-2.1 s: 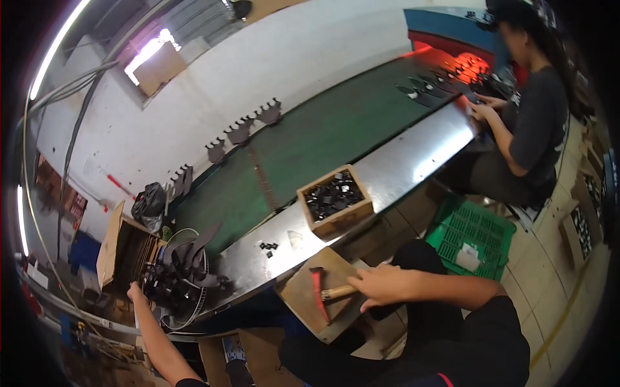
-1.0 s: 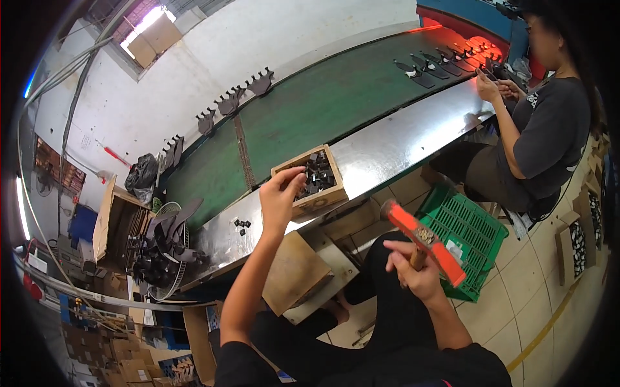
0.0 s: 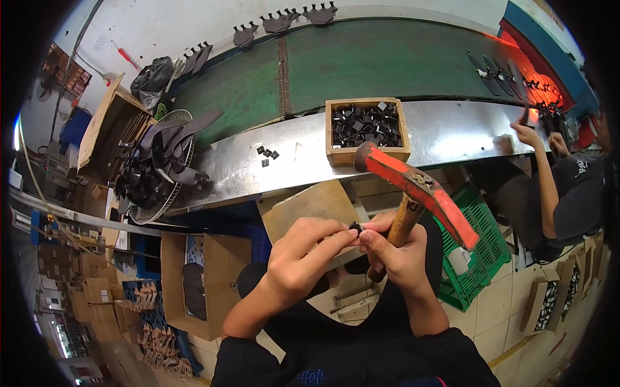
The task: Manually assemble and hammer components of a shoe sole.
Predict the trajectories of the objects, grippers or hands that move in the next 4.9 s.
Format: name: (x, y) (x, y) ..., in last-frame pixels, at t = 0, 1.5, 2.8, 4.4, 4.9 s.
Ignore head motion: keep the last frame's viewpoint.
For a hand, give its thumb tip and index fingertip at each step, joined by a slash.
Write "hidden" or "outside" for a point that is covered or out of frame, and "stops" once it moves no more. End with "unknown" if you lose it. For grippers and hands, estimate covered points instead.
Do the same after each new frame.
red-headed hammer with wooden handle: (413, 198) hidden (447, 203) (319, 185) (293, 186)
small black heel tip: (356, 228) hidden hidden (302, 224) (294, 197)
dark high-heel shoe sole: hidden (477, 112) (320, 252) (308, 262) (324, 246)
left hand: (344, 243)/(348, 230) (480, 142)/(474, 127) (306, 189)/(299, 178) (299, 231)/(286, 217) (298, 206)/(291, 199)
right hand: (366, 235)/(362, 227) (420, 212)/(416, 218) (431, 209)/(425, 213) (312, 223)/(312, 214) (308, 201)/(305, 190)

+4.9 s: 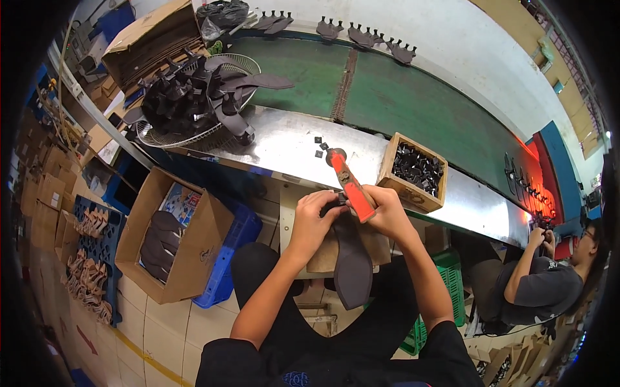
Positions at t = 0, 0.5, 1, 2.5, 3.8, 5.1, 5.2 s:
red-headed hammer with wooden handle: (353, 189) (353, 201) (372, 215) (360, 240) stops
dark high-heel shoe sole: (351, 253) (352, 261) (351, 260) (364, 371) (384, 383) (380, 373) (378, 374)
left hand: (342, 209)/(337, 199) (344, 215)/(341, 200) (342, 213)/(342, 202) (375, 351)/(383, 342) (390, 362)/(390, 350) (381, 351)/(379, 344) (382, 351)/(380, 343)
right hand: (353, 208)/(354, 198) (358, 216)/(357, 199) (374, 247)/(375, 217) (388, 349)/(375, 329) (399, 350)/(383, 343) (385, 342)/(372, 334) (387, 341)/(373, 334)

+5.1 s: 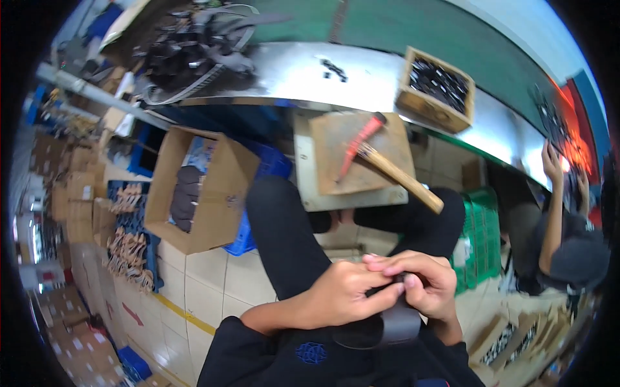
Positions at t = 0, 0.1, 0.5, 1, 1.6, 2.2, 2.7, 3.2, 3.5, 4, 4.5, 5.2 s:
red-headed hammer with wooden handle: (373, 157) (373, 157) (373, 157) (373, 157) (373, 157) (373, 157) (373, 157) (373, 157) (373, 157) (394, 172) (492, 201) (440, 112)
dark high-heel shoe sole: (392, 321) (388, 324) (379, 335) (378, 350) (424, 277) (432, 288) (171, 16) (213, 8) stops
dark high-heel shoe sole: hidden (519, 129) (519, 129) (519, 129) (519, 129) (519, 129) (519, 129) (516, 117) (449, 140) (361, 189) (383, 175) (383, 175)
small black heel tip: hidden hidden hidden hidden hidden hidden hidden hidden hidden hidden (332, 72) (389, 145)
left hand: (396, 292)/(395, 283) (398, 293)/(397, 282) (386, 296)/(387, 284) (384, 322)/(382, 312) (391, 312)/(403, 291) (390, 336)/(404, 321) (176, 23)/(160, 13) (270, 28)/outside (406, 160)/(425, 94) (354, 126)/(344, 102) (335, 79)/(332, 71) (378, 150)/(387, 146)
right hand: (401, 280)/(385, 268) (403, 280)/(386, 269) (393, 284)/(372, 277) (395, 322)/(368, 291) (446, 226)/(441, 200) (449, 272)/(462, 182) (519, 158)/(530, 160) (503, 115)/(504, 120) (491, 189)/(453, 116) (414, 209)/(420, 198) (462, 210)/(454, 207) (403, 151)/(399, 139)

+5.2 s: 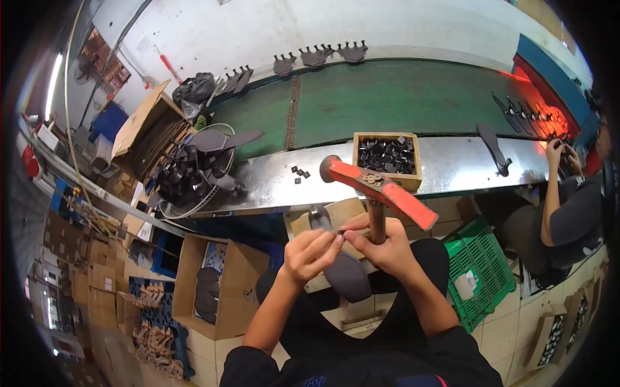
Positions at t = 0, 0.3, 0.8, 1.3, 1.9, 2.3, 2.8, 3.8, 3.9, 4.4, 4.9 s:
red-headed hammer with wooden handle: (376, 192) (336, 186) (326, 210) (323, 203) (355, 220) (379, 219) (337, 230) (336, 247) stops
dark high-heel shoe sole: (339, 259) (340, 258) (351, 267) (349, 269) (345, 267) (350, 267) (347, 343) outside outside (463, 285) (475, 273)
small black heel tip: (340, 233) (327, 210) (328, 226) (330, 226) (325, 227) (329, 225) (348, 298) (353, 386) (353, 378) hidden hidden
left hand: (336, 238)/(338, 235) (326, 219)/(319, 210) (333, 233)/(327, 224) (332, 234)/(328, 222) (336, 241)/(313, 209) (338, 243)/(303, 205) (345, 313)/(350, 308) outside outside (392, 292)/(397, 272) (338, 330)/(338, 324)
right hand: (349, 235)/(346, 226) (333, 217)/(331, 208) (334, 228)/(332, 221) (339, 232)/(331, 213) (365, 269)/(352, 237) (368, 266)/(354, 244) (370, 245)/(355, 223) (363, 378)/(341, 361) (378, 353)/(352, 325) (469, 272)/(477, 251) (499, 207)/(508, 204)

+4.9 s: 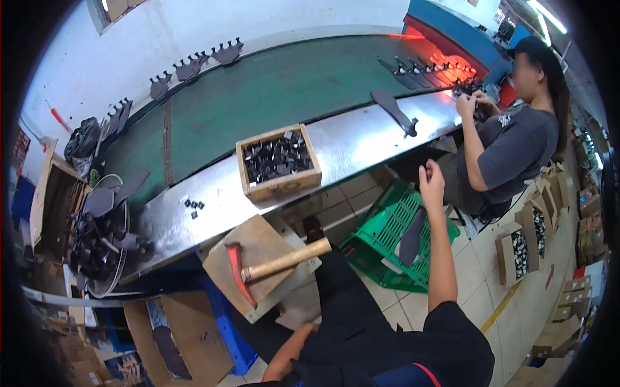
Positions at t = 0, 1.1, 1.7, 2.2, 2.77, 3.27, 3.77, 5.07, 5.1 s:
red-headed hammer with wooden handle: (257, 272) (257, 272) (257, 272) (260, 275) (355, 280) (347, 264) (334, 279) (365, 270) (363, 271)
dark high-heel shoe sole: (394, 111) (136, 230) (152, 226) (156, 231) stops
left hand: (303, 337)/(300, 330) (300, 322)/(298, 313) (293, 322)/(290, 314) (253, 319)/(262, 312) (249, 242)/(239, 227) (256, 243)/(243, 228) (276, 215)/(269, 212) (264, 243)/(254, 231) (258, 258)/(245, 246)
right hand: (418, 168)/(427, 161) (150, 225)/(158, 216) (177, 255)/(179, 242) (300, 272)/(298, 255) (329, 292)/(335, 302) (335, 257)/(341, 264) (277, 269)/(279, 275) (352, 244)/(356, 245) (351, 245)/(355, 247)

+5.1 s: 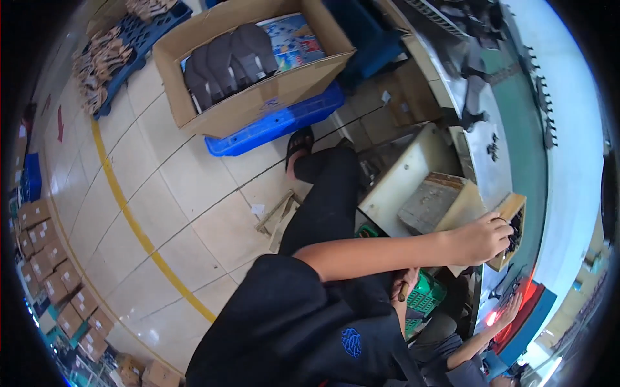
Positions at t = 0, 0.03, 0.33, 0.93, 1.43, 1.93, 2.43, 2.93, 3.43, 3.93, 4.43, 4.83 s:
red-headed hammer with wooden handle: (404, 288) (405, 288) (408, 275) (414, 275) (415, 270) (412, 267) (416, 268) (427, 277) (521, 321) (530, 305) (524, 258) (509, 234)
dark high-heel shoe sole: hidden hidden hidden (511, 310) (511, 289) (501, 264) (458, 258) (458, 258) (458, 258) (458, 258) (438, 236) (426, 245)
small black heel tip: hidden hidden hidden hidden hidden hidden hidden (516, 235) (511, 291) (505, 281) (498, 237) (483, 220)
left hand: (490, 253)/(498, 243) (491, 260)/(502, 250) (347, 189)/(341, 176) (453, 313)/(453, 299) (497, 287)/(499, 286) (524, 210)/(525, 207) (512, 229)/(515, 229) (515, 235)/(518, 233) (509, 294)/(520, 278) (502, 278)/(513, 274) (488, 221)/(494, 205) (475, 224)/(481, 214)
right hand: (421, 270)/(422, 275) (421, 270)/(421, 275) (415, 261)/(416, 269) (414, 258)/(412, 264) (415, 255)/(411, 258) (413, 252)/(412, 258) (414, 254)/(413, 261) (417, 264)/(412, 267) (503, 303)/(505, 288) (501, 287)/(507, 278) (497, 247)/(501, 237) (486, 231)/(490, 223)

